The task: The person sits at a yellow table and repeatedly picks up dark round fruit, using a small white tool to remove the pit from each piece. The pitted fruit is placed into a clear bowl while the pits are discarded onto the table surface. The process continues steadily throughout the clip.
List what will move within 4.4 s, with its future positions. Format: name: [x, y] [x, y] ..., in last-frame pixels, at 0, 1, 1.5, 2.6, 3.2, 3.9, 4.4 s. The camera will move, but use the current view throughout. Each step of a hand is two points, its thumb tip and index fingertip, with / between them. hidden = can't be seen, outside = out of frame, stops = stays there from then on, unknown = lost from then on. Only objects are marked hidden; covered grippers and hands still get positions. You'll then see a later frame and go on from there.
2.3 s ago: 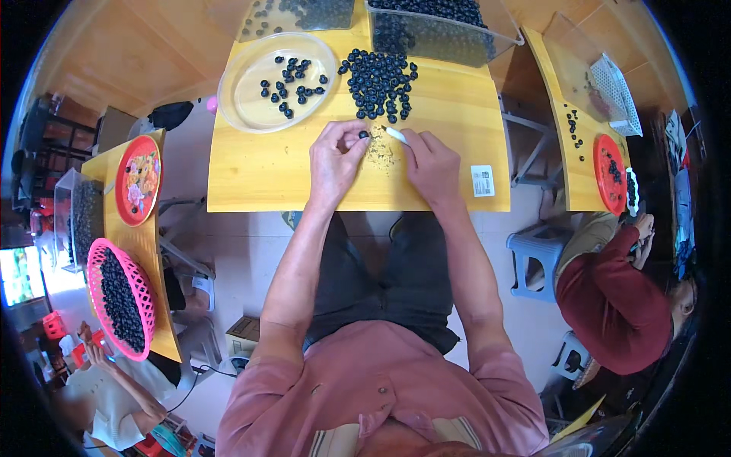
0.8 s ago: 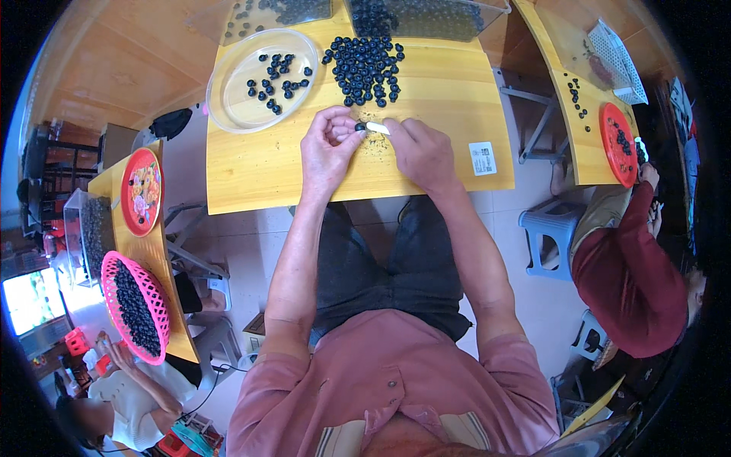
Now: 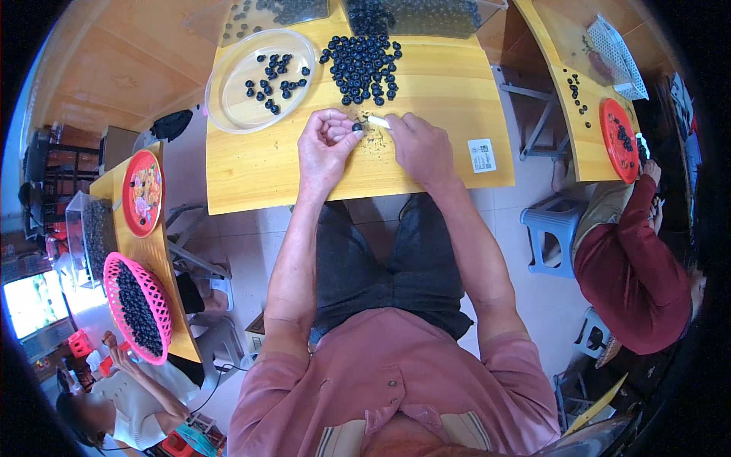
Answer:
dark round fruit: [356, 127] [339, 119] hidden hidden hidden hidden hidden
left hand: [358, 133]/[344, 113] [339, 125]/[336, 116] [331, 103]/[326, 93] [355, 125]/[349, 115] [362, 128]/[353, 110] [357, 127]/[354, 116] [294, 92]/[295, 77]

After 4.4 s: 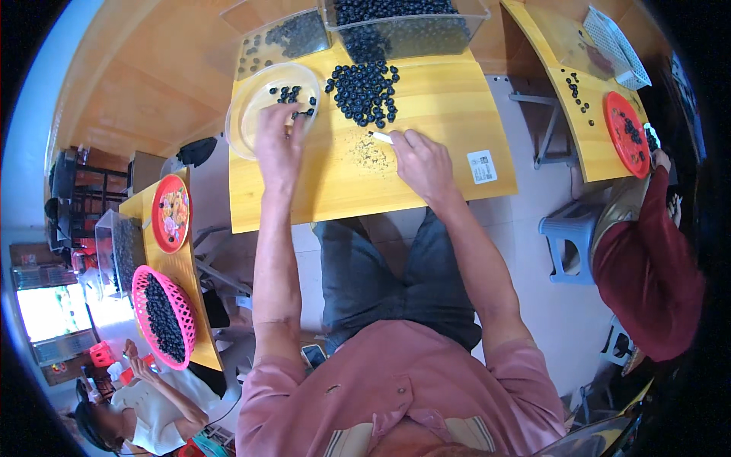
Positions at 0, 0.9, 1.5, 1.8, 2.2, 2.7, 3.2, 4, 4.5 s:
dark round fruit: hidden [350, 127] [356, 130] [358, 136] [362, 145] [365, 145] [361, 145] hidden hidden
left hand: [304, 121]/[303, 108] [350, 133]/[348, 123] [357, 133]/[355, 124] [361, 140]/[356, 132] [365, 150]/[355, 134] [367, 151]/[358, 133] [365, 150]/[360, 136] [336, 116]/[341, 98] [344, 113]/[344, 107]

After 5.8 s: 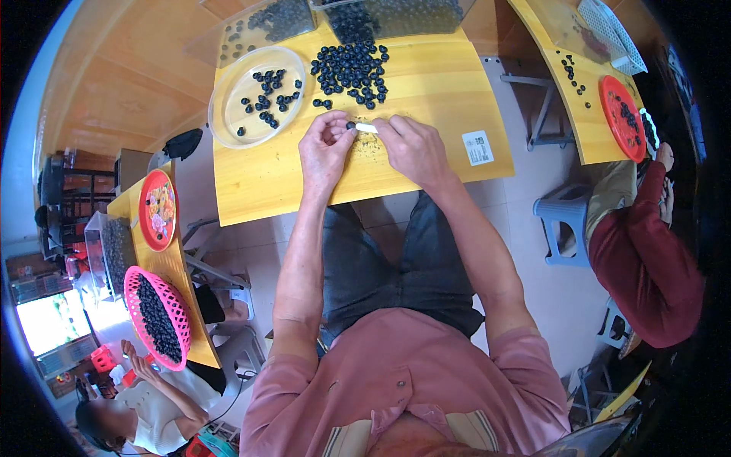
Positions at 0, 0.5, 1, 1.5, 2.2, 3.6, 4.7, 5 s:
dark round fruit: [318, 103] [318, 103] [318, 103] [318, 103] hidden [336, 126] [349, 130] [349, 130]

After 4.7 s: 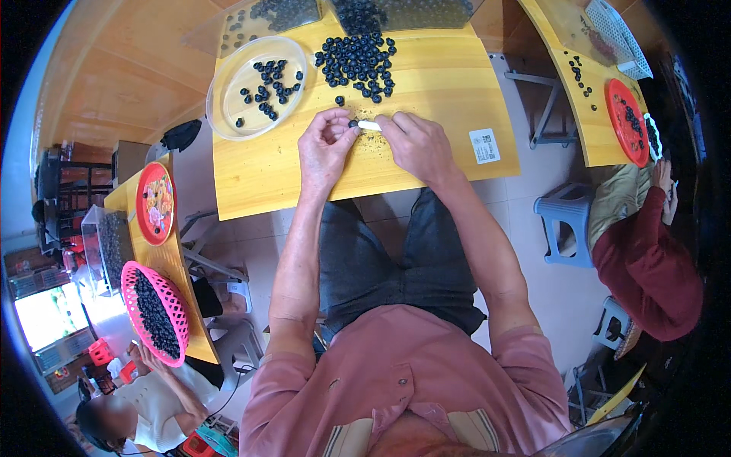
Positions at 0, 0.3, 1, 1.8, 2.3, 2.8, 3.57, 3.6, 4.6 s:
small white tool: [370, 126] [372, 122] [373, 120] [373, 116] [373, 117] [375, 117] [371, 124] [371, 124] [380, 112]
dark round fruit: [339, 101] [339, 101] [339, 101] [337, 101] [337, 102] [345, 114] [357, 120] [357, 120] [308, 110]
left hand: [357, 130]/[347, 113] [355, 129]/[342, 110] [354, 129]/[342, 109] [334, 110]/[342, 95] [339, 107]/[330, 96] [350, 119]/[346, 107] [361, 127]/[349, 107] [361, 127]/[349, 107] [304, 117]/[299, 107]

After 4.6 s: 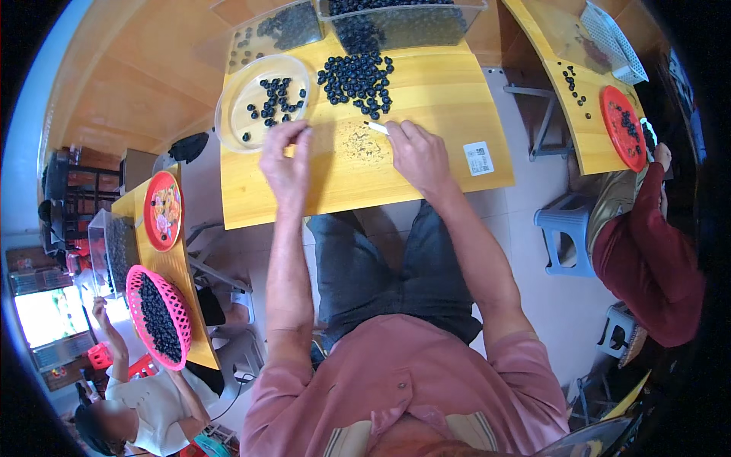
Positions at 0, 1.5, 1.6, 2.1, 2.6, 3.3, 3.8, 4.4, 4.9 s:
small white tool: [378, 128] [416, 110] [415, 108] [414, 107] [413, 109] [412, 110] [372, 131] [362, 142] [367, 135]
dark round fruit: hidden hidden hidden hidden [350, 126] [337, 139] [344, 139] stops
left hand: [306, 133]/[302, 123] [330, 101]/[328, 91] [334, 117]/[331, 111] [355, 129]/[353, 119] [350, 132]/[352, 122] [338, 142]/[334, 136] [349, 143]/[339, 126] [351, 146]/[341, 126] [351, 146]/[335, 127]
right hand: [396, 140]/[390, 129] [413, 114]/[416, 105] [412, 114]/[415, 105] [414, 115]/[415, 103] [413, 115]/[415, 104] [409, 117]/[411, 106] [387, 141]/[382, 131] [379, 147]/[373, 138] [384, 144]/[378, 134]

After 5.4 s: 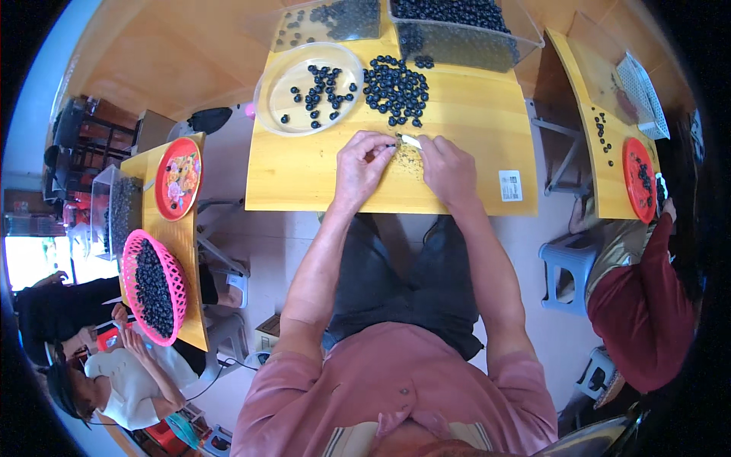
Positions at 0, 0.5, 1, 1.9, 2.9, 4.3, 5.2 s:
left hand: [393, 152]/[392, 142] [390, 148]/[387, 138] [388, 149]/[383, 132] [389, 149]/[382, 131] [375, 120]/[382, 110] [393, 143]/[386, 132] [395, 147]/[387, 127]

